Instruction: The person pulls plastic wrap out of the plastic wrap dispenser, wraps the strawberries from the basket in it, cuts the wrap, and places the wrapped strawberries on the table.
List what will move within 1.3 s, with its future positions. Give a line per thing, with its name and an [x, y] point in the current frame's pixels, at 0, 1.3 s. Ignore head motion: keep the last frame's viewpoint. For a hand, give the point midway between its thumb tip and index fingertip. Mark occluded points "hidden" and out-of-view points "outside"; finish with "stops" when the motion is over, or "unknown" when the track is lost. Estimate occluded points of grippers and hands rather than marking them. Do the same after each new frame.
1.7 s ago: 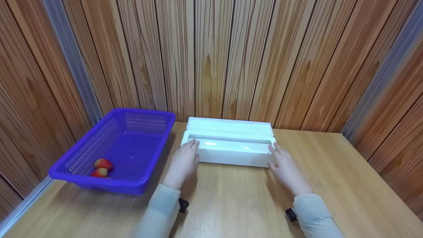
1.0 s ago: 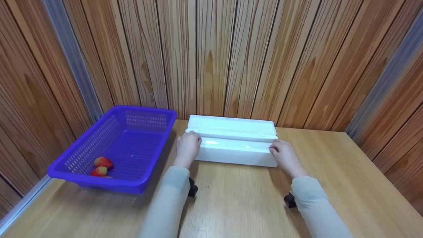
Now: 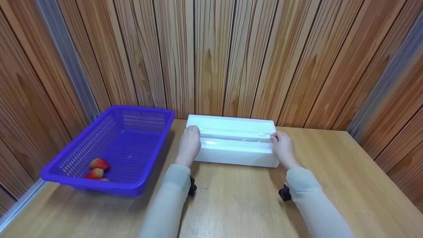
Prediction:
right hand: [274, 138] [270, 129]

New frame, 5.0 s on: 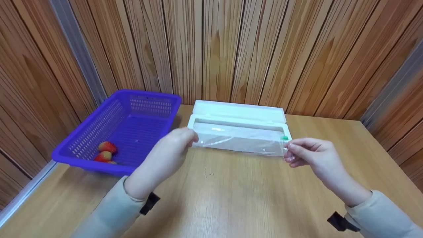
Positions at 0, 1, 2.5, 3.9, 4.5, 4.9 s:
clear plastic wrap sheet: [239, 142] [243, 169] [237, 174] stops
left hand: [194, 142] [202, 185] [201, 202] [194, 209] [239, 213] [236, 219]
right hand: [289, 148] [287, 198] [281, 219] [279, 226] stops

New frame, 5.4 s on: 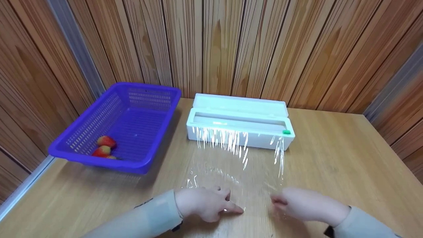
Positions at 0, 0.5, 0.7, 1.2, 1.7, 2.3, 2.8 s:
left hand: [235, 216] [232, 217] [231, 217] [219, 211] [215, 208] [212, 205] [190, 204]
right hand: [278, 209] [239, 204] [240, 206] [239, 211] [232, 212] [220, 211] [217, 210]

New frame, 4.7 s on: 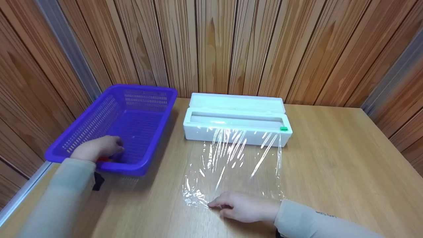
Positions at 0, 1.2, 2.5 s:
left hand: [128, 148] [122, 163] [167, 130]

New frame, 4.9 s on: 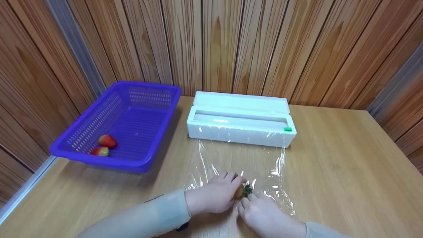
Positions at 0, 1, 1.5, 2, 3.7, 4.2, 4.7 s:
clear plastic wrap sheet: [239, 167] [239, 164] [239, 159] [238, 157] [241, 160] [240, 154] [241, 150]
strawberry with green leaves: [241, 192] [240, 189] [240, 184] [240, 179] [239, 180] [238, 178] [235, 176]
left hand: [244, 189] [241, 187] [243, 183] [243, 180] [243, 180] [244, 179] [242, 173]
right hand: [249, 211] [248, 202] [245, 186] [246, 181] [285, 161] [237, 168] [237, 165]

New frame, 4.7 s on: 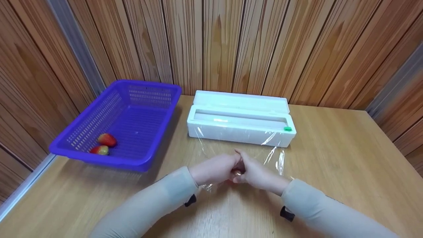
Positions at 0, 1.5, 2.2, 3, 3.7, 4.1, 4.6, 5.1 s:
strawberry with green leaves: [235, 175] [231, 175] [231, 176] [230, 175] [237, 172] [236, 168] [236, 160] [236, 155]
left hand: [241, 173] [208, 191] [202, 170] [222, 159] [240, 171] [235, 169] [238, 157] [239, 150]
right hand: [237, 165] [235, 180] [235, 179] [235, 178] [240, 165] [241, 168] [238, 163] [240, 153]

